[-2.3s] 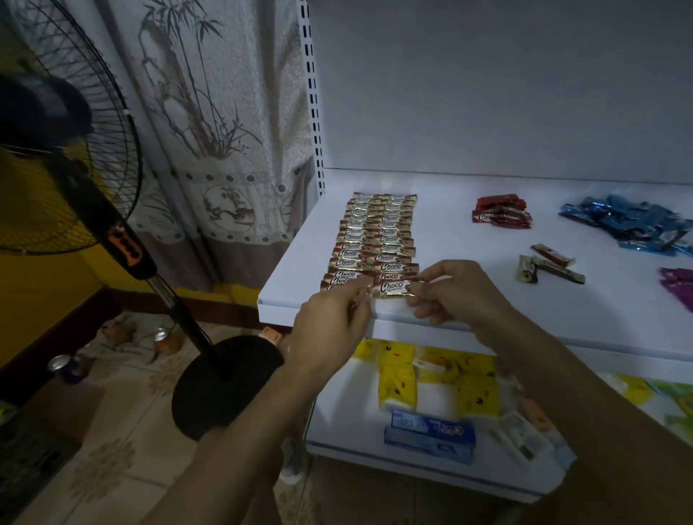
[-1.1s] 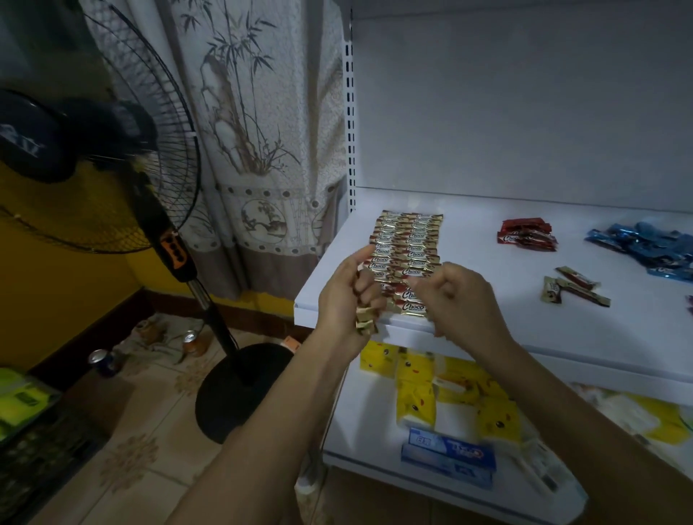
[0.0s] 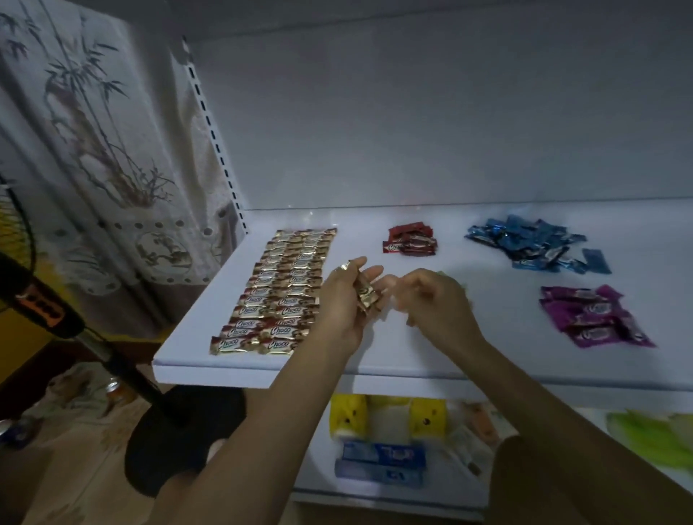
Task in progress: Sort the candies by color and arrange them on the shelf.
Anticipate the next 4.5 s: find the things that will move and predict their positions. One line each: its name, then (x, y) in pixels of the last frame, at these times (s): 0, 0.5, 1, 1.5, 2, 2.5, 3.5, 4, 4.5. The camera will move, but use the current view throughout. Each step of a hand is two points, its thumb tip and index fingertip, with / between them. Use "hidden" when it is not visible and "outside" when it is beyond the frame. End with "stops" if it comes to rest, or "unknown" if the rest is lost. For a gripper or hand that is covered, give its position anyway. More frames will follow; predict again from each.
gold Choco candy bar: (363, 287) (357, 308) (363, 265) (350, 259) (350, 257) (347, 247) (348, 237) stops
gold Choco candy bar: (369, 300) (357, 327) (341, 319) (328, 318) (324, 292) (322, 270) (330, 228) (353, 215) (349, 234)
left hand: (361, 263)/(370, 260) (359, 271)/(373, 271) (322, 241)/(354, 260) (351, 260)/(349, 257) (327, 250)/(337, 246) (307, 233)/(320, 226) (319, 202)/(333, 201) (344, 236)/(344, 238) (333, 239)/(335, 230)
right hand: (389, 279)/(395, 293) (361, 295)/(372, 300) (360, 274)/(365, 269) (367, 257)/(364, 253) (348, 255)/(342, 253) (355, 253)/(345, 244) (331, 232)/(333, 238) (350, 220)/(344, 215) (353, 249)/(350, 221)

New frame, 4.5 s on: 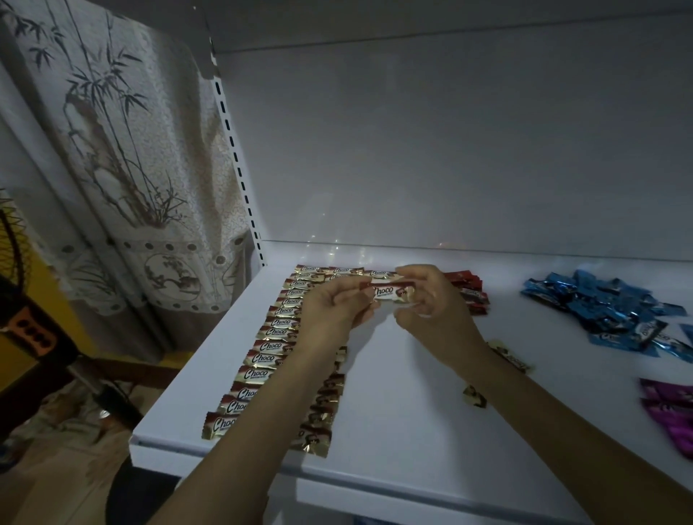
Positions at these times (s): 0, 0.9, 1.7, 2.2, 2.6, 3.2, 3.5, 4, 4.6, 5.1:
gold Choco candy bar: (390, 291) (383, 311) (375, 282) (381, 283) stops
gold Choco candy bar: (509, 356) (509, 356) (513, 365) (516, 371) (477, 351) (454, 322) (420, 329) (374, 312) (369, 292) (377, 292)
gold Choco candy bar: (524, 386) (524, 386) hidden hidden (482, 366) (421, 332) (383, 326) (354, 327) (361, 322) (363, 323)
gold Choco candy bar: (475, 396) (475, 396) (475, 396) (477, 384) (478, 375) (420, 350) (394, 360) (380, 363) (380, 361) (385, 358)
left hand: (368, 294)/(371, 282) (354, 298)/(355, 291) (386, 311)/(387, 292) (553, 396)/(521, 375) (485, 342)/(470, 363) (411, 306)/(425, 327) (378, 307)/(384, 329) (342, 312)/(364, 330) (342, 308)/(370, 316) (357, 313)/(378, 316)
right hand: (393, 309)/(392, 275) (384, 324)/(381, 323) (399, 292)/(382, 287) (531, 339)/(512, 334) (495, 350)/(486, 352) (468, 318)/(461, 325) (431, 323)/(432, 310) (391, 337)/(380, 322) (376, 304)/(365, 290) (373, 364)/(365, 342)

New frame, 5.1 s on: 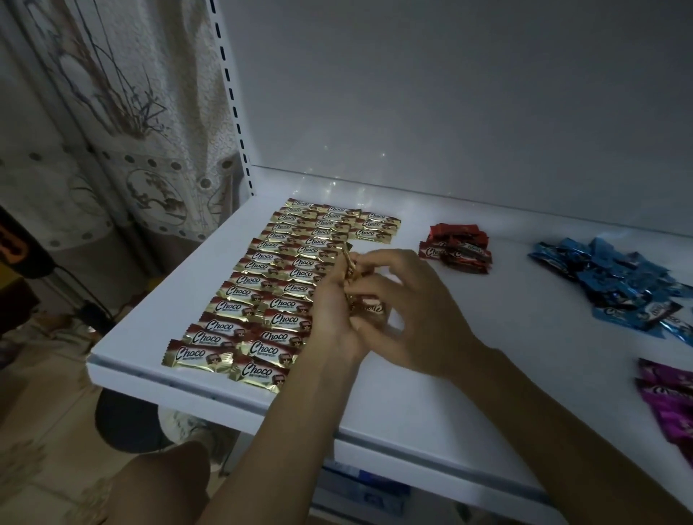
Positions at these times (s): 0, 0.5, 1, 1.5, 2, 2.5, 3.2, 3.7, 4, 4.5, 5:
gold Choco candy bar: (350, 265) (403, 245) (401, 238) (380, 249) (378, 257) (365, 238) hidden hidden hidden hidden hidden
gold Choco candy bar: (369, 306) (340, 236) (357, 241) (334, 244) (321, 238) (321, 218) (379, 239) (355, 233) (363, 227) (360, 252) (359, 247)
left hand: (346, 255)/(368, 260) (363, 250)/(364, 224) (391, 227)/(392, 254) (373, 237)/(358, 258) (329, 233)/(338, 254) (315, 214)/(328, 239) (377, 238)/(383, 238) (353, 242)/(348, 239) (356, 246)/(359, 234) (316, 253)/(346, 232) (330, 250)/(346, 238)
right hand: (355, 310)/(349, 287) (402, 253)/(398, 227) (398, 258)/(409, 253) (396, 258)/(388, 244) (371, 267)/(373, 246) (365, 244)/(364, 226) (400, 238)/(391, 245) (368, 231)/(365, 225) (358, 231)/(370, 220) (351, 256)/(354, 241) (351, 255)/(352, 235)

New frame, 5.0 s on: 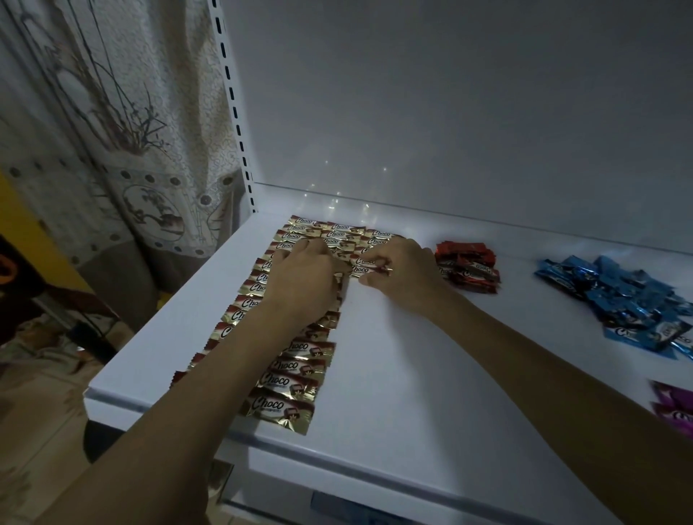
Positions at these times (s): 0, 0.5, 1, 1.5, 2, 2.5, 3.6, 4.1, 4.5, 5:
bunch of red Choco candies: (469, 266) (450, 256) (456, 286) (472, 310) (488, 327) (471, 346) (511, 293) (487, 281) (461, 276) (433, 270)
left hand: (337, 271)/(353, 258) (423, 283)/(442, 276) (435, 294)/(464, 293) (458, 287)/(471, 273) (477, 283)/(475, 273) (438, 268)/(448, 266) (496, 257)/(521, 264) (472, 228)/(495, 236) unknown
right hand: (357, 275)/(358, 254) (436, 261)/(446, 243) (441, 285)/(453, 273) (459, 307)/(467, 298) (473, 276)/(476, 290) (460, 318)/(460, 319) (491, 261)/(491, 274) (502, 239)/(484, 237) unknown

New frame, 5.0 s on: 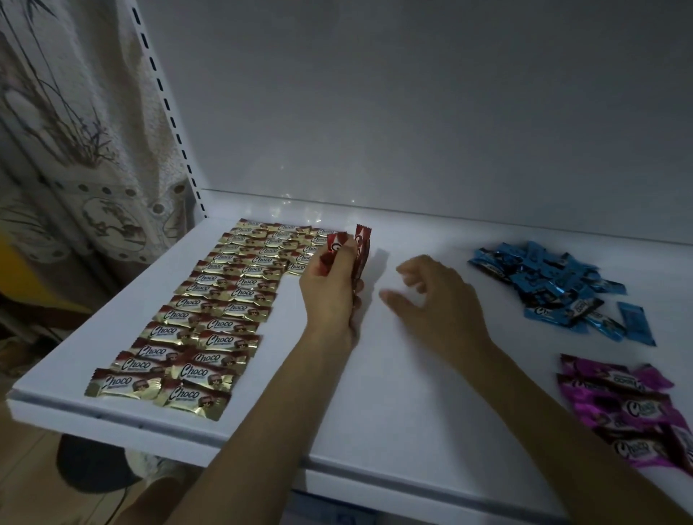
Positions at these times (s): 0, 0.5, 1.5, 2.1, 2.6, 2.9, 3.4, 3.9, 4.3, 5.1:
bunch of red Choco candies: (349, 260) (350, 264) (354, 269) (353, 270) (353, 273) (355, 277) (358, 275) (360, 276) (357, 273) (341, 271)
red Choco candy bar: hidden (402, 308) hidden hidden (389, 241) stops
red Choco candy bar: hidden hidden hidden (375, 250) (399, 258) (410, 293) (407, 291) (426, 254) (422, 245) (430, 246)
red Choco candy bar: hidden hidden hidden hidden (378, 277) (377, 278) (383, 280) (385, 282) (381, 277) (405, 265)
left hand: (354, 242)/(354, 252) (355, 251)/(355, 259) (356, 252)/(358, 256) (361, 254)/(359, 242) (361, 261)/(361, 243) (359, 262)/(359, 251) (362, 260)/(368, 248) (363, 262)/(369, 258) (360, 259)/(363, 246) (348, 255)/(351, 262)
right hand: (381, 290)/(395, 274) (415, 288)/(395, 285) (379, 261)/(383, 252) (389, 222)/(372, 247) (420, 254)/(406, 264) (436, 265)/(446, 267) (417, 289)/(406, 274) (424, 268)/(427, 259) (422, 262)/(418, 247) (418, 261)/(406, 252)

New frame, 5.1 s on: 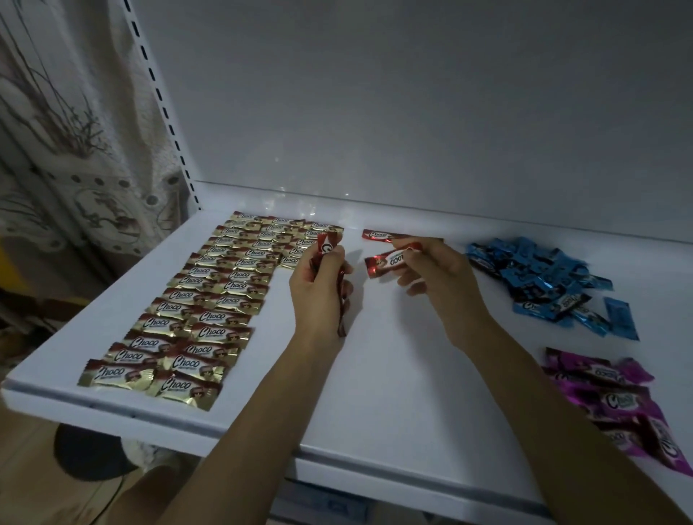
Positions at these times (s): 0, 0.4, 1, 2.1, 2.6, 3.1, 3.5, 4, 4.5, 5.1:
bunch of red Choco candies: (331, 265) (333, 266) (334, 262) (333, 265) (322, 268) (319, 274) (326, 274) (344, 270) (361, 273) (352, 269)
red Choco candy bar: (392, 260) (383, 304) (382, 274) (372, 244) stops
red Choco candy bar: hidden hidden hidden hidden hidden hidden (351, 259) (387, 274) (404, 262) (412, 285)
left hand: (338, 249)/(341, 256) (342, 250)/(345, 259) (339, 249)/(344, 255) (336, 249)/(343, 256) (322, 244)/(333, 249) (306, 238)/(337, 250) (331, 224)/(344, 243) (365, 258)/(363, 252) (386, 274)/(385, 258) (374, 266)/(371, 257)
right hand: (408, 255)/(395, 246) (383, 275)/(407, 271) (392, 272)/(384, 257) (367, 270)/(362, 251) (368, 251)/(360, 248) (326, 305)/(333, 278) (362, 266)/(349, 274) (389, 260)/(389, 242) (413, 252)/(408, 244) (428, 275)/(415, 272)

